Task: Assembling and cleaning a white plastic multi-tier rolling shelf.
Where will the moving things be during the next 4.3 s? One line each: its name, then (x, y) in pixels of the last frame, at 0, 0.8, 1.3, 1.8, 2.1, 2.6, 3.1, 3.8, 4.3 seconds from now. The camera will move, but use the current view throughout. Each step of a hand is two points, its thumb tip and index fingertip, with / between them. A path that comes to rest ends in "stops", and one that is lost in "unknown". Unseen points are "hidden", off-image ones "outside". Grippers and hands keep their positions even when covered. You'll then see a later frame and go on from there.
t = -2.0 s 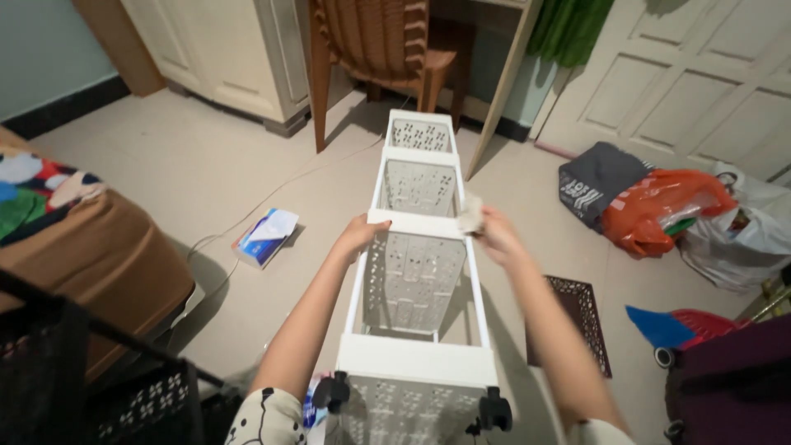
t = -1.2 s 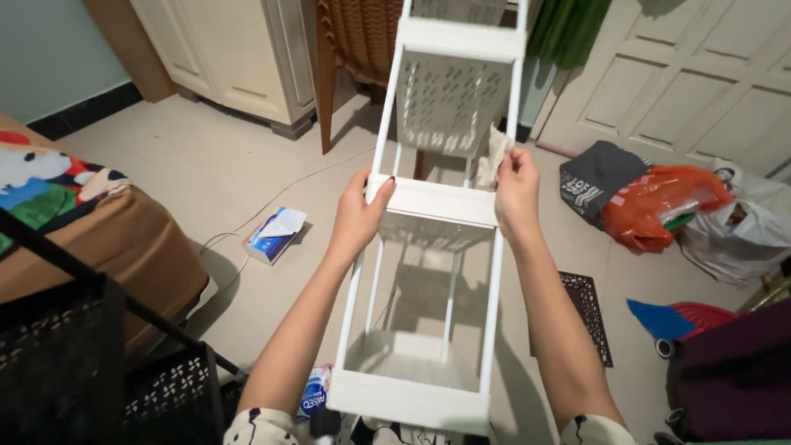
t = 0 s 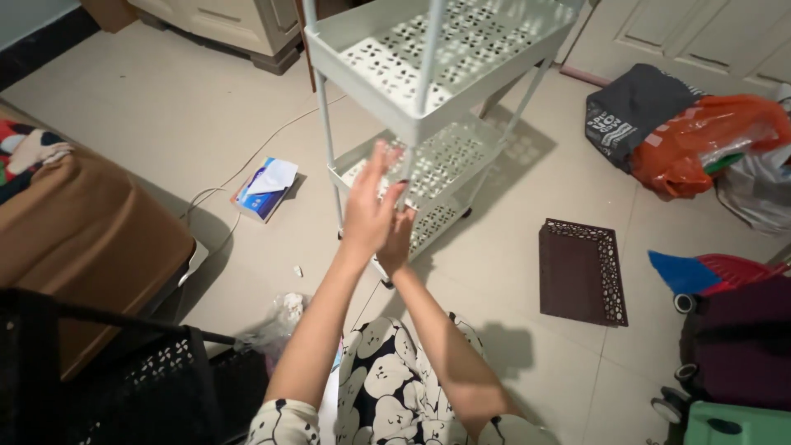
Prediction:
white multi-tier rolling shelf: (433, 117) (391, 105) (371, 65) (343, 56) (364, 66) (421, 91) (379, 161) stops
crumpled white wipe: (424, 221) (440, 262) hidden hidden hidden (453, 237) (419, 274) (358, 325) (369, 315)
small clear plastic bag: (274, 321) (274, 321) (274, 321) (274, 321) (274, 321) (274, 321) (274, 321) (275, 329) (362, 321)
left hand: (384, 181)/(375, 142) (317, 161)/(290, 130) (312, 161)/(295, 133) (315, 155)/(297, 129) (315, 149)/(298, 125) (333, 141)/(315, 113) (406, 291)/(406, 271) (264, 337)/(258, 333) (358, 309)/(366, 289)
right hand: (385, 219)/(393, 211) (448, 253)/(447, 253) (375, 237)/(372, 222) (394, 240)/(391, 236) (379, 249)/(381, 249) (457, 240)/(455, 234) (421, 286)/(420, 263) (367, 325)/(368, 325) (373, 308)/(368, 301)

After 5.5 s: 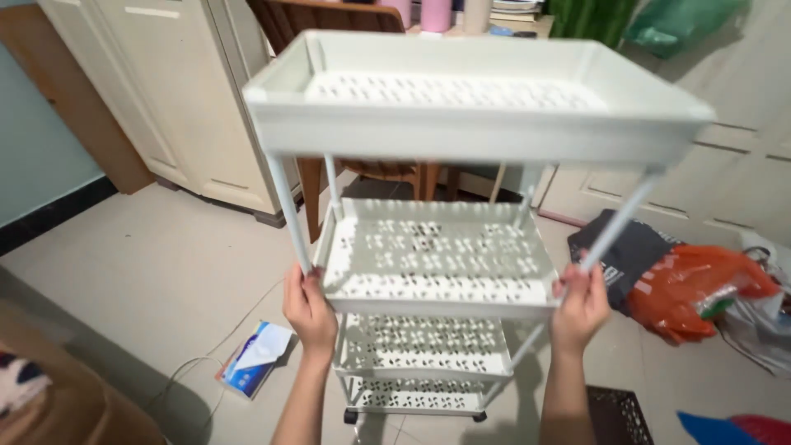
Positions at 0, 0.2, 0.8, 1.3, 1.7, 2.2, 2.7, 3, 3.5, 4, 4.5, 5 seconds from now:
white multi-tier rolling shelf: (439, 241) (461, 197) (466, 187) (480, 117) (499, 103) (502, 107) (520, 156) (503, 177) (543, 159) outside outside outside
left hand: (312, 276)/(309, 259) (327, 261)/(329, 253) (337, 256)/(340, 245) (309, 151)/(332, 161) (292, 188)/(320, 201) (311, 164)/(337, 180) (343, 163)/(359, 159) (347, 182)/(367, 172) (347, 187)/(367, 186) (327, 114)/(327, 105) (343, 28)/(342, 28) (72, 189)/(79, 170)
right hand: (579, 270)/(582, 250) (595, 276)/(593, 262) (595, 251)/(585, 248) (669, 175)/(635, 183) (744, 224)/(684, 211) (726, 248)/(688, 247) outside/(779, 281) outside/(761, 295) (786, 283)/(742, 280) (744, 42)/outside (732, 104)/(716, 73) (675, 94)/(644, 61)

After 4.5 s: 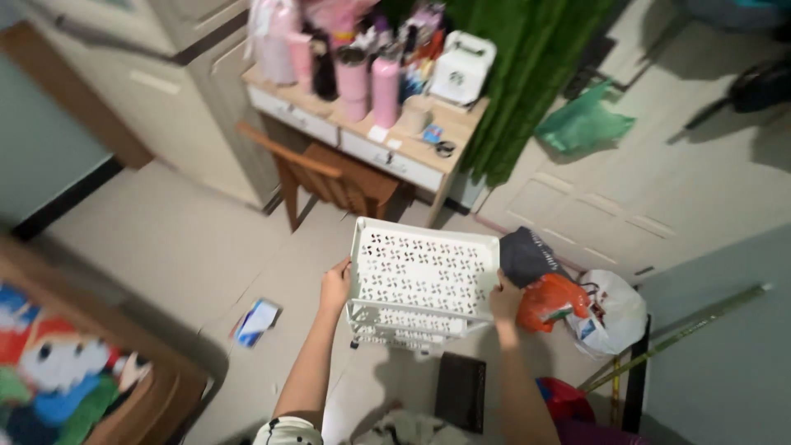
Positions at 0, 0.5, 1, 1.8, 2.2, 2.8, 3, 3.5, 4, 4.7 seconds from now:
white multi-tier rolling shelf: (418, 284) (387, 322) (355, 389) outside outside outside outside outside outside outside
left hand: (349, 264)/(349, 254) (306, 355)/(301, 345) outside outside outside outside outside outside outside outside
right hand: (497, 284)/(499, 267) (462, 288)/(457, 272) (401, 313)/(391, 300) outside outside outside outside outside outside outside

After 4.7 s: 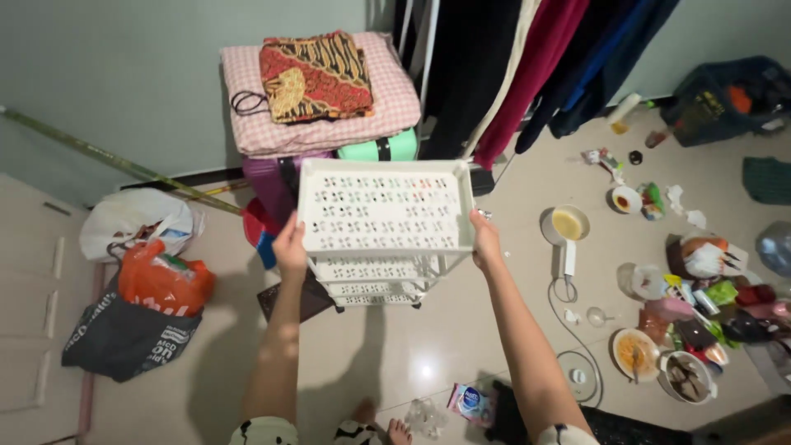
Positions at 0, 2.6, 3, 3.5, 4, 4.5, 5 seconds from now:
white multi-tier rolling shelf: (383, 235) (353, 222) stops
dark brown plastic tray: (297, 300) (347, 332) (374, 300) (372, 291) (367, 285) (367, 288) (367, 281)
left hand: (302, 224)/(295, 211) (362, 368)/(364, 357) (359, 342)/(350, 325) (327, 306)/(324, 287) (324, 305)/(320, 283) (322, 316)/(319, 294) (323, 300)/(320, 284)
right hand: (475, 212)/(467, 209) (386, 321)/(390, 308) (416, 300)/(412, 285) (416, 287)/(411, 275) (413, 282)/(408, 272) (412, 281)/(407, 277) (413, 271)/(406, 262)

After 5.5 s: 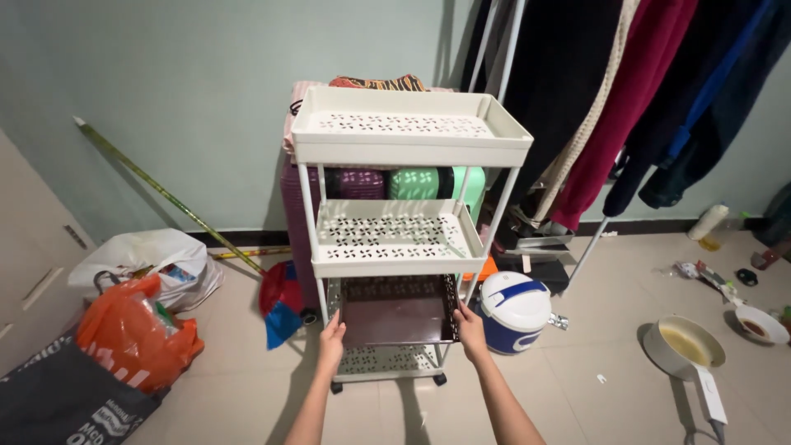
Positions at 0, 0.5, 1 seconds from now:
left hand: (345, 318)/(339, 303) (342, 325)/(340, 310) (368, 322)/(351, 299)
right hand: (455, 309)/(454, 297) (444, 310)/(444, 299) (446, 328)/(449, 312)

